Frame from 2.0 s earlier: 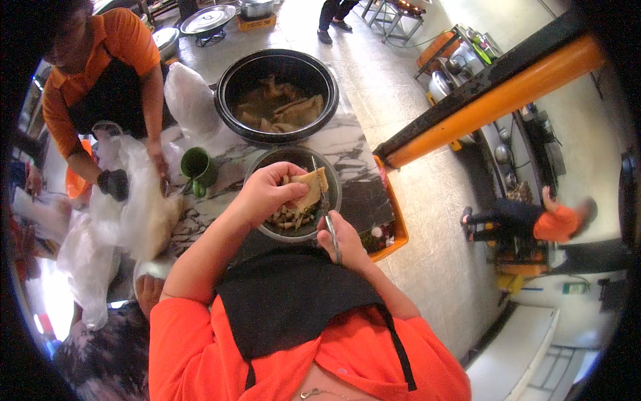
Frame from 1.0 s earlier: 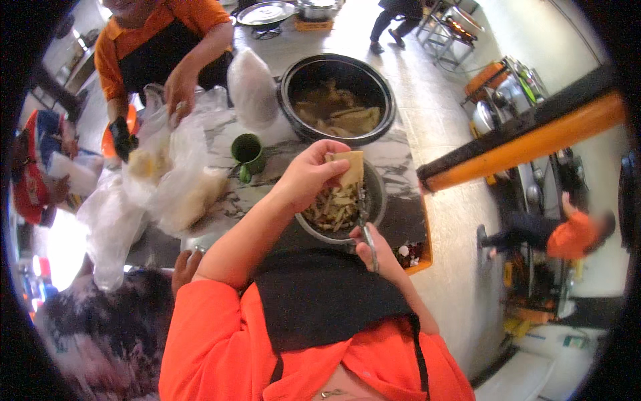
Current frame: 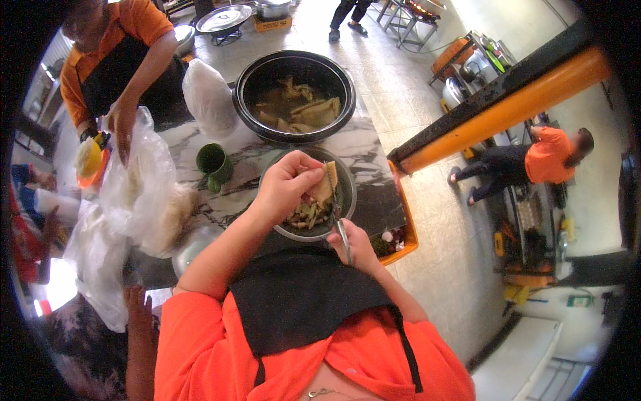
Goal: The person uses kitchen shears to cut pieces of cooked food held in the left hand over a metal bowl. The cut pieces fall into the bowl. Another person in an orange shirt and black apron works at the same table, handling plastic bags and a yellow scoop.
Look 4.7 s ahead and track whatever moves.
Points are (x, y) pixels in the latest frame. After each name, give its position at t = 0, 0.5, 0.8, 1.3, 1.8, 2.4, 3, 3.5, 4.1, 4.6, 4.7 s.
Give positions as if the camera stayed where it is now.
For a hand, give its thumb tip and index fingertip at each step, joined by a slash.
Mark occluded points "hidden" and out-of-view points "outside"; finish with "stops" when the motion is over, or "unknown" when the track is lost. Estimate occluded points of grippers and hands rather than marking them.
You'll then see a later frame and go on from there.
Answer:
flat tan piece of cooked skin: (322, 181) (318, 182) (306, 156) (319, 170) (321, 184) (321, 193) (315, 197) (308, 185) (308, 156) (321, 162) (321, 161)
left hand: (319, 172)/(317, 170) (317, 176)/(318, 171) (304, 149)/(304, 138) (321, 166)/(315, 151) (325, 184)/(320, 155) (323, 197)/(321, 157) (321, 202)/(324, 166) (308, 186)/(311, 162) (304, 149)/(298, 140) (317, 159)/(311, 149) (318, 159)/(312, 149)

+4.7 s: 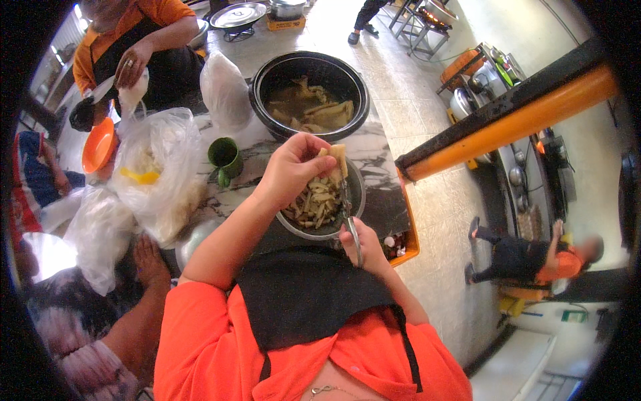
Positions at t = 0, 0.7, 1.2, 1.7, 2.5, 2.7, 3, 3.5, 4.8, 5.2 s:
flat tan piece of cooked skin: (337, 161) (345, 179) (329, 163) (338, 163) (345, 177) (345, 172) (347, 182) (341, 179) (328, 146) (324, 169)
left hand: (333, 159)/(328, 149) (341, 183)/(337, 172) (326, 159)/(326, 150) (332, 156)/(330, 147) (343, 170)/(342, 164) (341, 169)/(341, 163) (344, 180)/(342, 171) (335, 178)/(333, 172) (325, 140)/(325, 133) (318, 164)/(316, 158)
right hand: (341, 234)/(344, 235) (340, 236)/(347, 234) (339, 233)/(344, 233) (335, 242)/(341, 233) (342, 239)/(342, 232) (342, 238)/(342, 232) (342, 237)/(342, 234) (339, 231)/(340, 231) (327, 241)/(340, 239) (343, 238)/(348, 237)

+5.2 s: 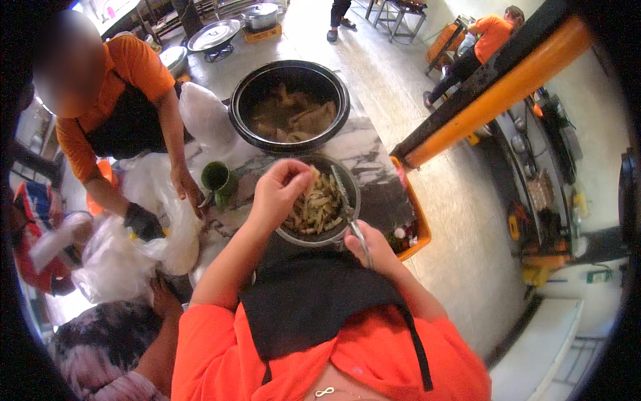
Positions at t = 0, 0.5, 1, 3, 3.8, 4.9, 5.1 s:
metal kitchen shears: (350, 216) (361, 217) (364, 209) (358, 212) (352, 215) (346, 206) (346, 207)
large flat tan piece of cooked skin: hidden hidden hidden (318, 188) (309, 163) (323, 174) (322, 180)
left hand: (305, 171)/(303, 166) (283, 113)/(284, 109) (276, 128)/(273, 118) (313, 199)/(316, 186) (308, 157)/(314, 145) (322, 176)/(327, 162) (323, 180)/(327, 167)
right hand: (343, 240)/(350, 238) (355, 240)/(358, 238) (354, 225)/(357, 228) (354, 227)/(358, 235) (347, 236)/(348, 233) (339, 226)/(343, 226) (339, 224)/(342, 225)

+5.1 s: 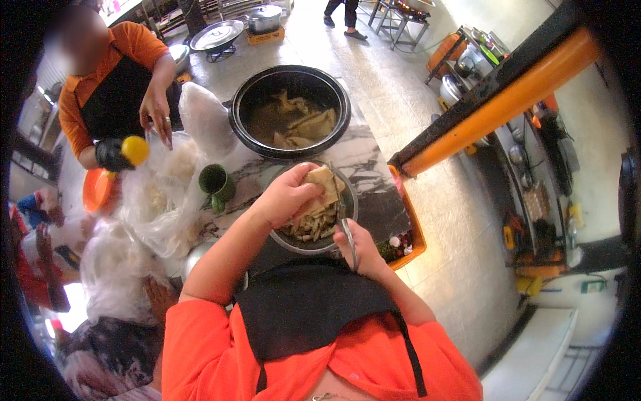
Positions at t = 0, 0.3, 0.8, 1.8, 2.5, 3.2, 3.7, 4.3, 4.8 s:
large flat tan piece of cooked skin: (319, 189) (308, 169) (316, 181) (318, 204) (310, 181) (309, 198) (314, 183) (317, 195) (314, 207)
left hand: (320, 189)/(325, 176) (310, 166)/(313, 154) (322, 177)/(319, 162) (328, 206)/(323, 187) (314, 175)/(322, 158) (310, 185)/(312, 181) (314, 171)/(315, 165) (325, 191)/(325, 162) (322, 200)/(321, 179)
right hand: (335, 234)/(338, 234) (332, 243)/(334, 238) (340, 243)/(338, 240) (340, 242)/(340, 244) (353, 244)/(336, 248) (344, 233)/(335, 244) (341, 246)/(334, 244) (337, 245)/(342, 245) (341, 241)/(340, 244)

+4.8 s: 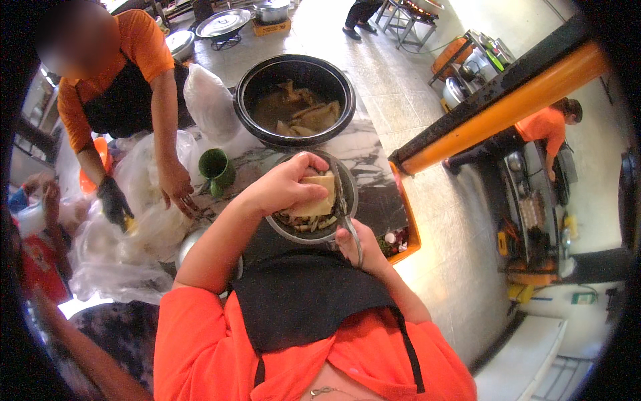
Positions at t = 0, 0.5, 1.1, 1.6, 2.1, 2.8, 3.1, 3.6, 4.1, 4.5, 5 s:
large flat tan piece of cooked skin: (316, 195) (313, 160) (320, 175) (325, 173) (326, 182) (326, 193) (320, 188) (303, 158) (309, 166) (314, 178) (323, 188)
left hand: (323, 189)/(324, 168) (316, 146)/(313, 141) (328, 163)/(322, 153) (327, 166)/(327, 154) (328, 169)/(326, 167) (331, 187)/(329, 181) (324, 180)/(325, 175) (307, 145)/(309, 142) (313, 153)/(312, 151) (320, 165)/(319, 164) (330, 177)/(329, 173)
right hand: (340, 232)/(339, 235) (338, 237)/(334, 236) (335, 236)/(339, 234) (341, 224)/(345, 228) (351, 212)/(346, 217) (354, 218)/(345, 223) (351, 213)/(345, 227) (335, 231)/(330, 232) (332, 232)/(332, 233) (331, 230)/(335, 229) (347, 214)/(340, 220)

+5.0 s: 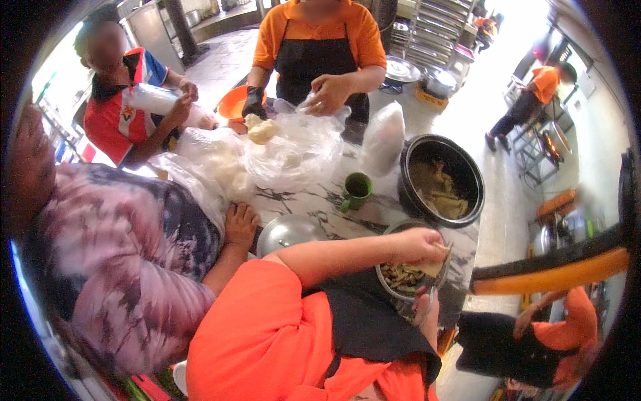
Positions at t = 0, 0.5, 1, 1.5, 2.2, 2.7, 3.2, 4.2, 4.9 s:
large flat tan piece of cooked skin: (433, 261) (427, 264) (424, 256) (441, 236) (440, 243) (437, 258) (432, 263) (436, 225) (441, 243)
left hand: (444, 256)/(442, 253) (439, 261)/(437, 257) (433, 251)/(435, 250) (445, 229)/(447, 225) (448, 245)/(452, 223) (442, 262)/(454, 235) (438, 266)/(449, 243) (436, 220)/(438, 215) (444, 242)/(446, 235)
right hand: (431, 290)/(419, 292) (427, 293)/(420, 293) (424, 293)/(416, 298) (417, 304)/(412, 298) (420, 299)/(417, 302) (415, 302)/(418, 304) stops

